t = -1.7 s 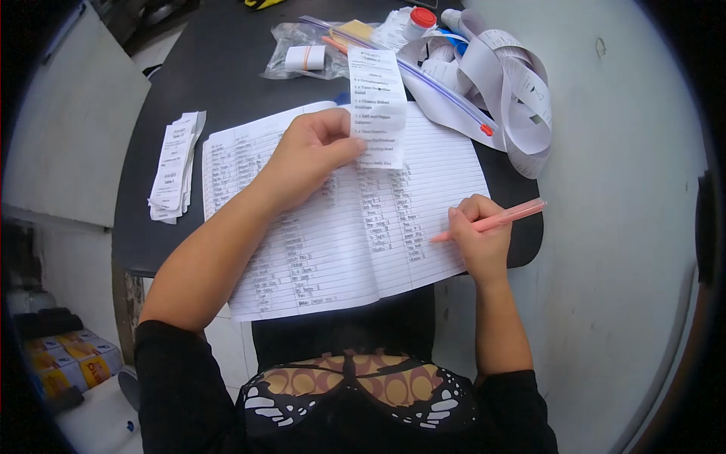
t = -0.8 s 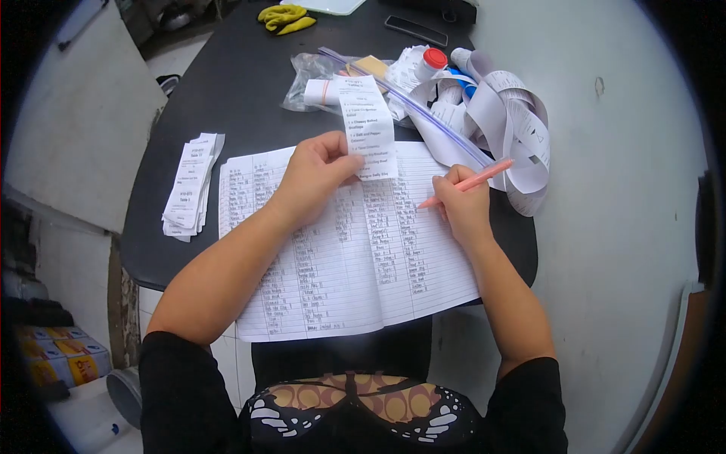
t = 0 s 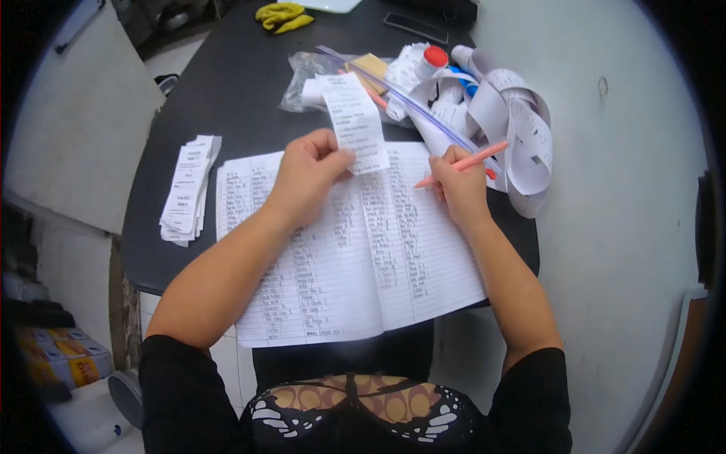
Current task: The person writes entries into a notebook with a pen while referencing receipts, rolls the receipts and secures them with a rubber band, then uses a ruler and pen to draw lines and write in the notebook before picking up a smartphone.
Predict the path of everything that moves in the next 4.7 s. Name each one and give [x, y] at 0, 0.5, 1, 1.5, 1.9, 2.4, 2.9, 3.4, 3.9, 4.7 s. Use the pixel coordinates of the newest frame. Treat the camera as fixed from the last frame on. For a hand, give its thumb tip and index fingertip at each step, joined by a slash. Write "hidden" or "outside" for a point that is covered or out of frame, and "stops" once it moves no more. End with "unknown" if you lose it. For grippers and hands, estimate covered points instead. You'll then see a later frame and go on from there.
printed order receipt: [355, 123] [358, 127] [359, 127] [361, 127] [369, 122] [371, 127] [376, 117] [373, 117] [378, 114] [379, 114]
pink pen: [462, 165] [475, 221] [474, 230] [472, 232] [482, 224] [480, 225] [481, 227] [479, 227] [479, 226] [476, 220]
left hand: [353, 154]/[355, 154] [356, 155]/[356, 156] [356, 156]/[359, 154] [354, 157]/[359, 151] [359, 160]/[366, 155] [362, 161]/[369, 159] [363, 166]/[368, 158] [360, 165]/[362, 159] [355, 159]/[359, 154] [358, 158]/[357, 156]
right hand: [431, 162]/[445, 177] [437, 215]/[454, 232] [436, 224]/[449, 241] [433, 227]/[447, 243] [446, 215]/[461, 230] [445, 216]/[459, 232] [444, 218]/[459, 235] [443, 218]/[458, 235] [438, 215]/[453, 227] [438, 211]/[450, 228]

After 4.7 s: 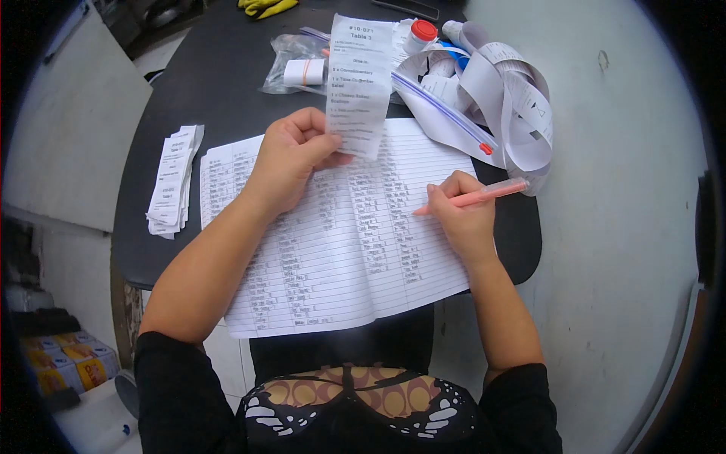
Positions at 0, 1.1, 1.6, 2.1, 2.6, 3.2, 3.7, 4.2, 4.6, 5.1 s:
printed order receipt: [360, 87] [359, 88] [359, 89] [359, 88] [360, 89] [359, 89] [354, 84] [348, 84] [351, 75] [320, 82]

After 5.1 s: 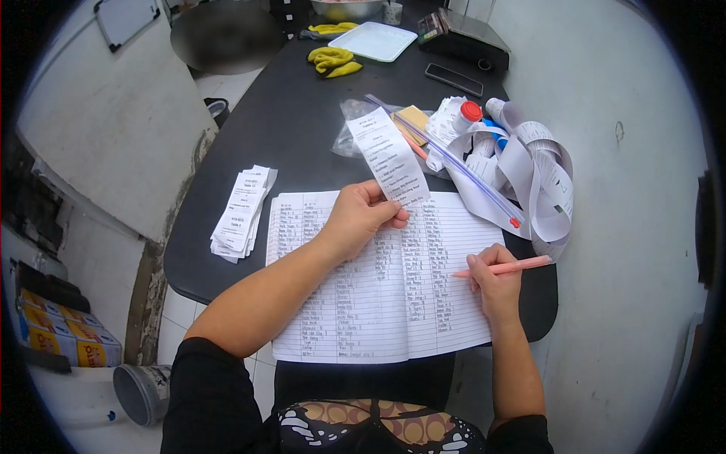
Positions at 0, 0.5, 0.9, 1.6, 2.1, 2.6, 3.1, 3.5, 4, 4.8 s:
printed order receipt: [389, 157] [417, 174] [427, 186] [459, 215] [459, 215] [431, 180] [422, 163] [415, 159] [418, 163] [423, 171]
pink pen: [503, 268] [508, 271] [502, 274] [494, 277] [492, 277] [502, 273] [500, 271] [505, 272] [494, 239] [495, 246]
left hand: [399, 205]/[406, 194] [408, 220]/[414, 207] [413, 230]/[421, 212] [425, 258]/[440, 235] [423, 253]/[435, 232] [412, 220]/[417, 200] [404, 204]/[408, 181] [402, 198]/[404, 173] [401, 202]/[405, 179] [406, 208]/[410, 187]
right hand: [469, 258]/[483, 271] [484, 249]/[481, 248] [465, 261]/[475, 247] [457, 268]/[470, 244] [458, 267]/[469, 246] [489, 250]/[472, 239] [487, 247]/[479, 248] [485, 246]/[480, 255] [460, 232]/[474, 245] [466, 239]/[478, 255]

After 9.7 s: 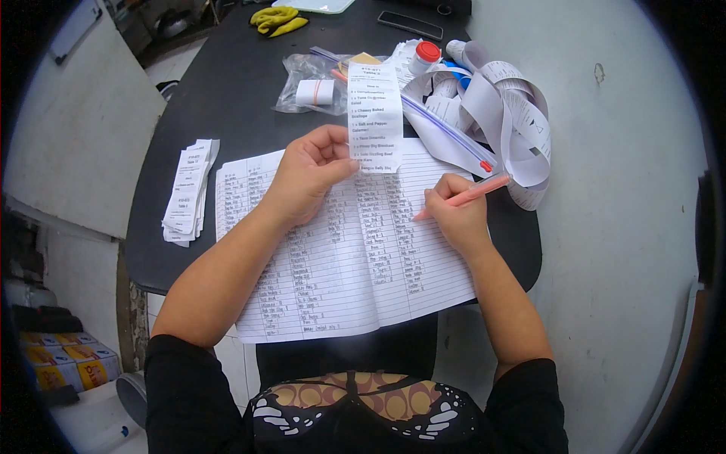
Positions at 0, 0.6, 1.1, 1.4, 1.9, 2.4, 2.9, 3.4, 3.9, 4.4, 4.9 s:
printed order receipt: [374, 117] [374, 115] [375, 114] [373, 111] [376, 115] [376, 115] [365, 109] [346, 96] stops
pink pen: [463, 197] [475, 187] [477, 187] [477, 188] [477, 188] [474, 188] [473, 185] [472, 185] [471, 185] [471, 184] [461, 178]
left hand: [357, 166]/[361, 141] [356, 162]/[359, 144] [356, 162]/[361, 144] [356, 164]/[361, 145] [355, 165]/[360, 146] [356, 167]/[360, 147] [353, 160]/[354, 142] [341, 146]/[339, 133] stops
right hand: [427, 195]/[444, 209] [443, 170]/[459, 194] [444, 171]/[460, 193] [445, 170]/[459, 193] [443, 171]/[456, 195] [438, 173]/[452, 195] [441, 167]/[453, 193] [437, 165]/[453, 192] [437, 166]/[451, 191] [442, 162]/[452, 194] [426, 163]/[440, 182]

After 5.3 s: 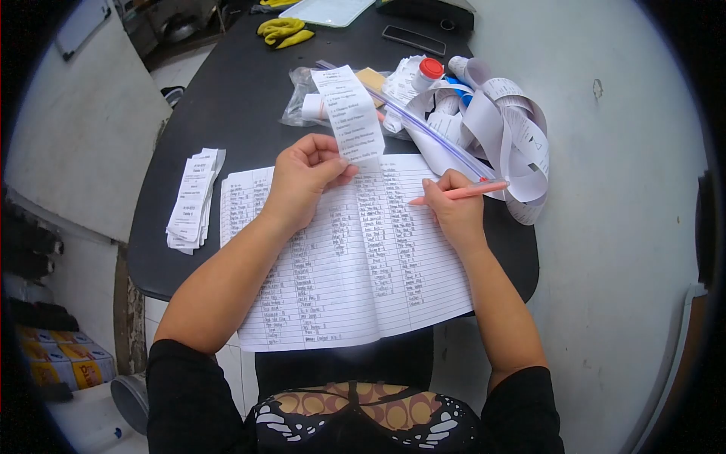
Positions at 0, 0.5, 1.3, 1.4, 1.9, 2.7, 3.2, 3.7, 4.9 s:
printed order receipt: [352, 115] [338, 104] [313, 84] [257, 100] [187, 205] [287, 195] [260, 192] [262, 189] [279, 208]
pink pen: [459, 193] [457, 193] [470, 192] [475, 196] [424, 203] [418, 233] stops
stack of receipts: [194, 200] [194, 200] [194, 200] [194, 200] [194, 200] [194, 200] [198, 195] [206, 178] [282, 213]
right hand: [426, 183]/[439, 200] [424, 187]/[436, 202] [452, 169]/[450, 194] [461, 172]/[456, 196] [423, 224]/[436, 217] [297, 209]/[285, 169] [272, 199]/[269, 172] [272, 190]/[271, 170] [293, 191]/[287, 167]

